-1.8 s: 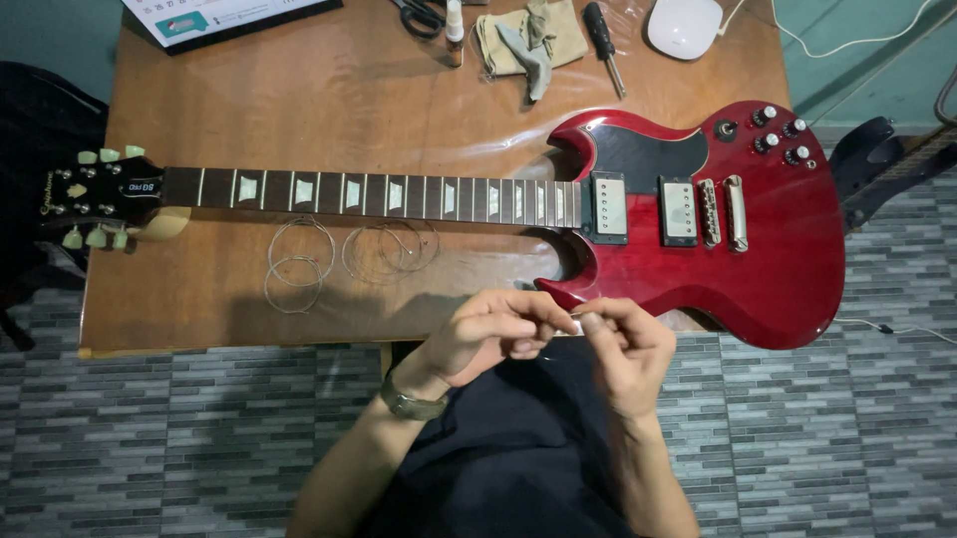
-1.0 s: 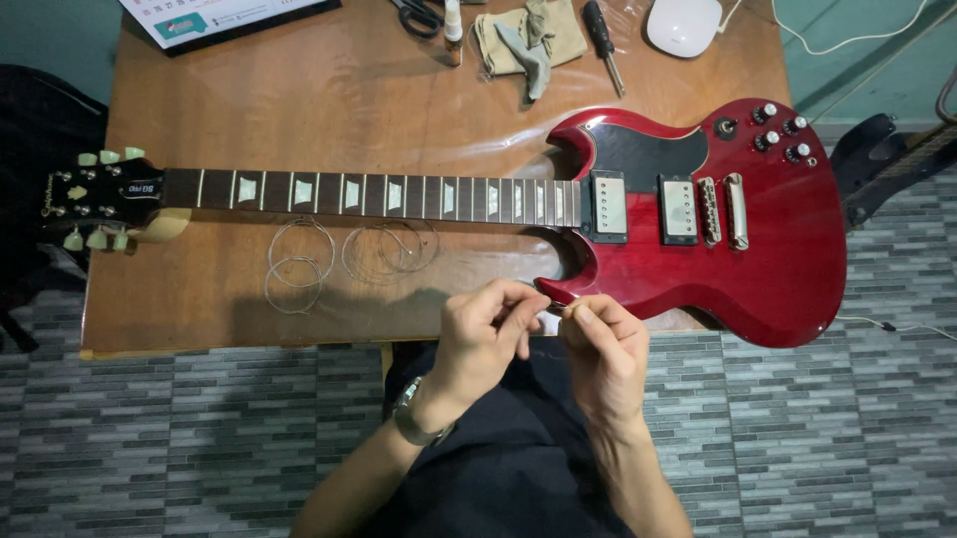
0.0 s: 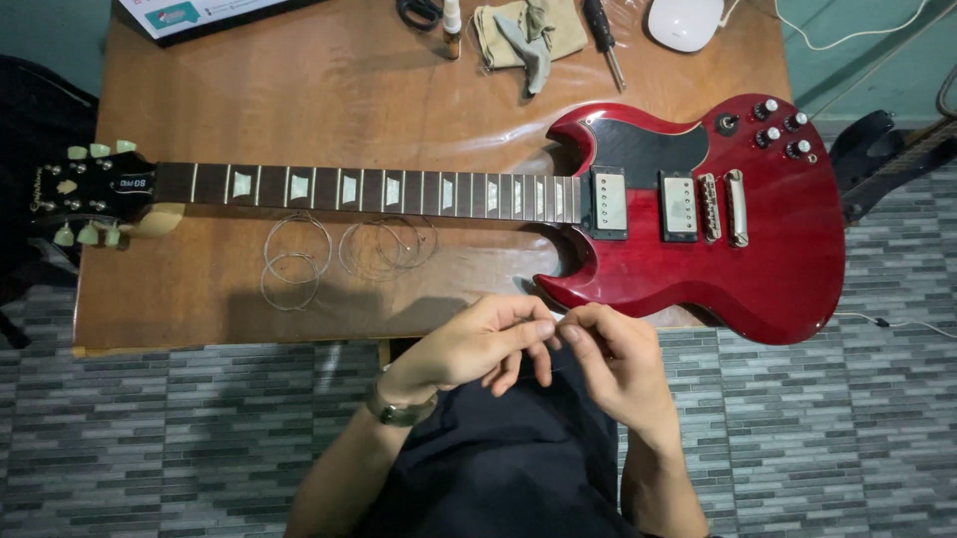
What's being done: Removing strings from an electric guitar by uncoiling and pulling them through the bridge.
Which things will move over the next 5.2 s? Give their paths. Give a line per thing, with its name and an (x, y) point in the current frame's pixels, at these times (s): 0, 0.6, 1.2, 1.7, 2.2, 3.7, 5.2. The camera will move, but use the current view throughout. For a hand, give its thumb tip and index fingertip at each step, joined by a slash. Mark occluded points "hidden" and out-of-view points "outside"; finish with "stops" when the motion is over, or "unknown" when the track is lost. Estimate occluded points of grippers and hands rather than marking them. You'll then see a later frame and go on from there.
left hand: (548, 325)/(556, 343) (563, 323)/(575, 319) (531, 317)/(539, 288) (555, 330)/(566, 329) (546, 337)/(534, 301) (531, 322)/(539, 318) (517, 295)/(529, 311)
right hand: (566, 324)/(555, 329) (568, 309)/(555, 320) (569, 320)/(571, 319) (568, 322)/(562, 329) (570, 324)/(570, 327) (562, 326)/(560, 310) (593, 309)/(577, 315)

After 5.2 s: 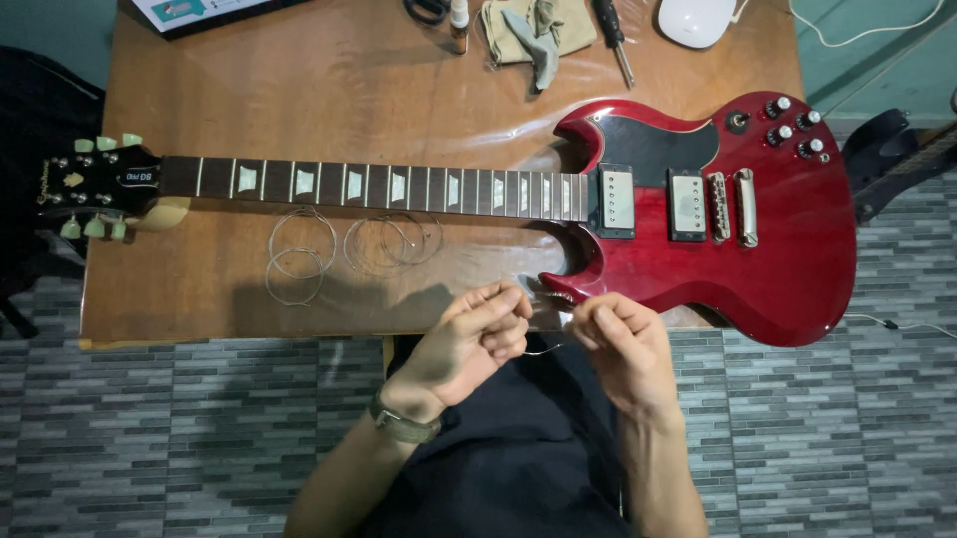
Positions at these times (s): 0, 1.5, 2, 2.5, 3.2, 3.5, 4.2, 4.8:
coiled guitar string with white tag: (544, 321) (555, 318) (532, 322) (531, 301) (543, 318) (538, 319) (505, 263) (532, 285)
left hand: (519, 294)/(531, 311) (558, 297)/(556, 334) (526, 270)/(518, 296) (490, 254)/(492, 281) (538, 284)/(546, 307) (536, 285)/(536, 309) (469, 236)/(471, 253) (499, 261)/(503, 285)
right hand: (596, 308)/(579, 315) (567, 321)/(564, 313) (565, 292)/(548, 285) (580, 282)/(558, 282) (547, 329)/(544, 322) (566, 289)/(556, 293) (584, 279)/(573, 267) (559, 281)/(558, 269)

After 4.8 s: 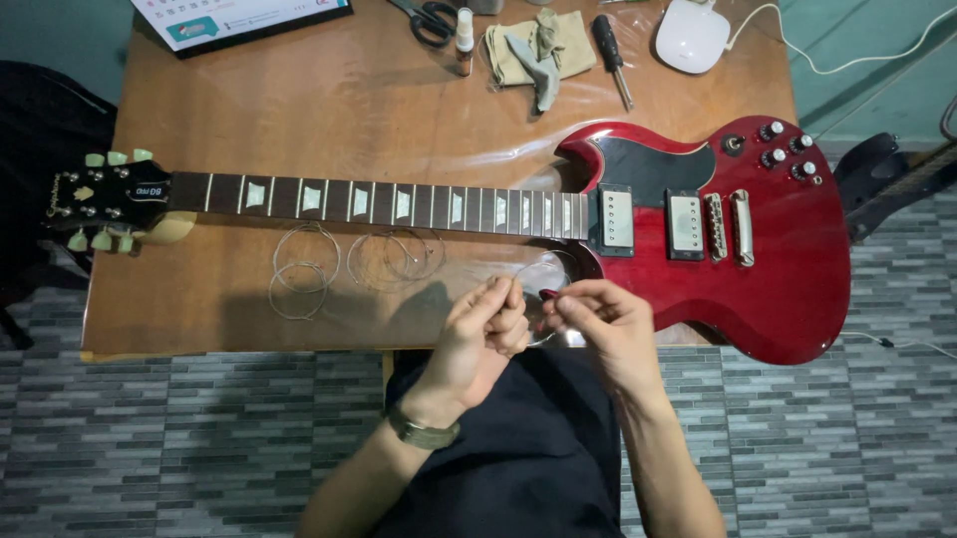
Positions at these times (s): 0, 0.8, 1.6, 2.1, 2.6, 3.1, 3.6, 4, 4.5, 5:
coiled guitar string with white tag: (535, 302) (527, 303) (535, 308) (528, 311) (540, 316) (557, 326) (551, 341) stops
left hand: (504, 278)/(508, 302) (491, 277)/(506, 298) (489, 289)/(486, 315) (487, 292)/(493, 321) (479, 295)/(516, 294) (566, 313)/(567, 316) (547, 304)/(550, 340) (547, 294)/(557, 326) (548, 297)/(561, 328) (549, 302)/(559, 331)
right hand: (562, 298)/(560, 286) (541, 335)/(553, 289) (571, 300)/(575, 286) (576, 332)/(553, 318) (566, 323)/(562, 295) (565, 329)/(564, 306) (596, 305)/(586, 294) (564, 317)/(580, 293) (563, 306)/(604, 293) (573, 315)/(574, 300)

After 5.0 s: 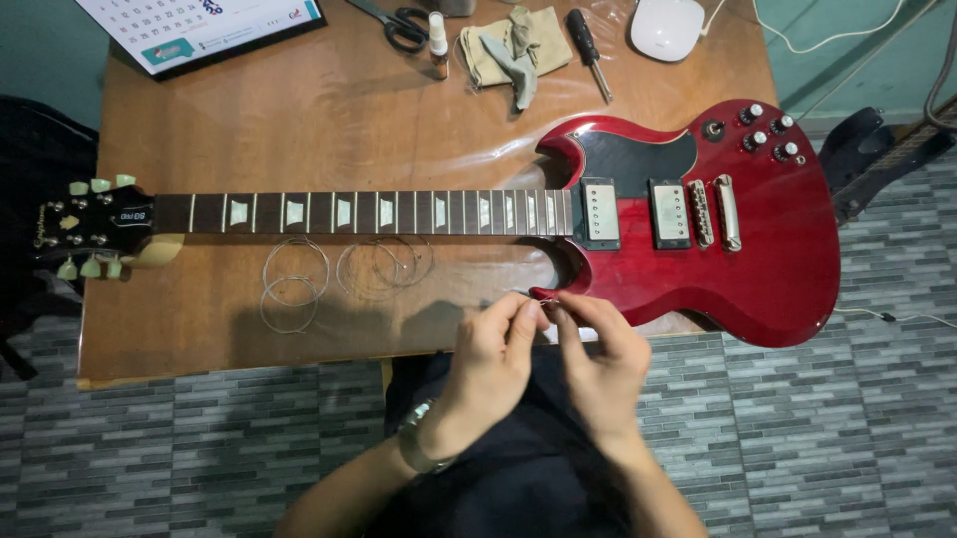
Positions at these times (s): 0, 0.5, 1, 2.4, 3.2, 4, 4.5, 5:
coiled guitar string with white tag: (541, 332) (542, 334) (534, 343) (532, 338) (532, 347) (538, 348) (509, 335) (462, 313)
left hand: (532, 299)/(545, 327) (526, 304)/(542, 331) (530, 305)/(543, 336) (510, 315)/(502, 346) (516, 319)/(509, 351) (539, 313)/(549, 313) (488, 326)/(500, 328) (428, 302)/(440, 297)
right hand: (559, 310)/(559, 295) (550, 316)/(585, 295) (570, 339)/(558, 346) (561, 313)/(574, 296) (590, 309)/(553, 314) (568, 315)/(566, 302) (530, 307)/(524, 307) (485, 310)/(483, 313)

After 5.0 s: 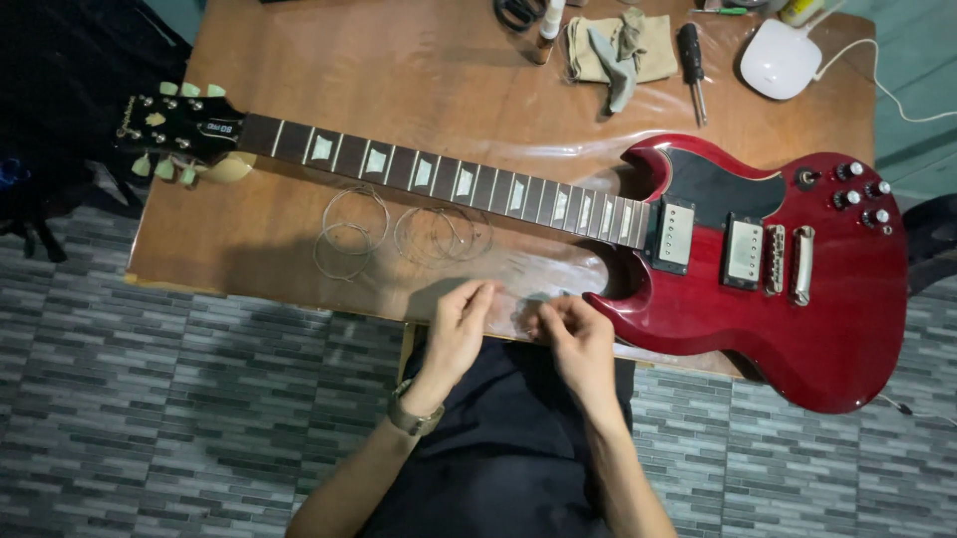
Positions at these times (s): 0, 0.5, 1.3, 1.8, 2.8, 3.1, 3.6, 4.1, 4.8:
coiled guitar string with ball end: (426, 236) (426, 236) (455, 250) (483, 291) (511, 327) (506, 324) (517, 334) (522, 331) (517, 306)
coiled guitar string: (356, 221) (356, 223) (404, 213) stops
small coiled guitar string: (342, 251) (341, 254) (392, 238) stops
left hand: (488, 284)/(499, 282) (371, 270)/(321, 216) (437, 248)/(420, 229) (455, 281)/(451, 270) (507, 315)/(520, 307) (496, 301)/(504, 291) (500, 302)/(510, 323) (515, 321)/(528, 316) (487, 275)/(504, 278)
right hand: (539, 306)/(535, 308) (504, 228)/(512, 232) (481, 259)/(494, 228) (513, 284)/(521, 267) (548, 292)/(541, 287) (546, 313)/(530, 300) (544, 305)/(530, 290) (556, 303)/(543, 296) (547, 321)/(552, 284)

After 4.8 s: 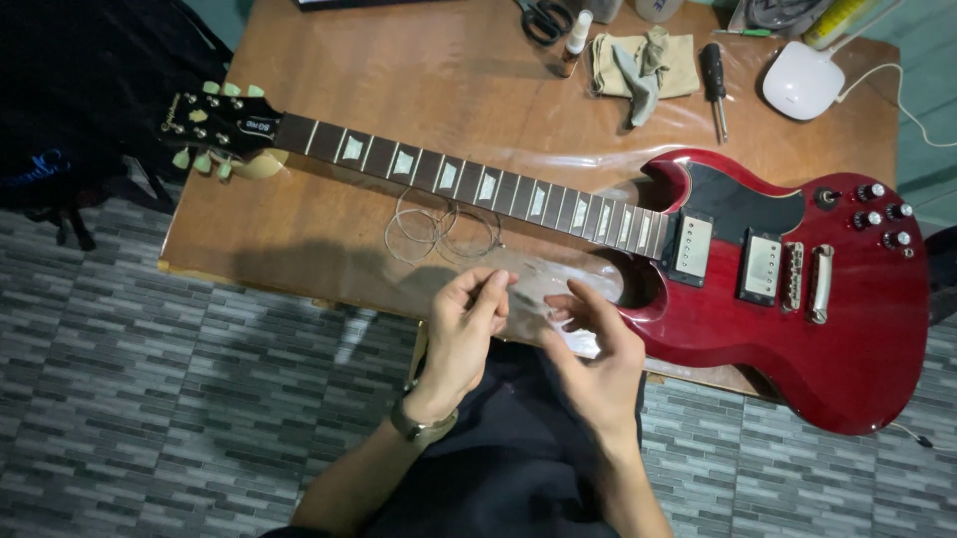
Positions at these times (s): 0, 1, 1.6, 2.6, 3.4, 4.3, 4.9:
coiled guitar string with ball end: (531, 306) (572, 350) (573, 383) (588, 351) (584, 309) (569, 316) (572, 319)
left hand: (503, 274)/(519, 279) (560, 309)/(569, 327) (577, 330)/(582, 350) (585, 294)/(593, 301) (541, 269)/(556, 279) (547, 281)/(564, 291) (543, 276)/(558, 283)
right hand: (560, 321)/(566, 285) (590, 315)/(581, 311) (649, 308)/(641, 298) (631, 337)/(620, 361) (637, 341)/(632, 333) (591, 328)/(596, 316) (575, 367)/(573, 347)

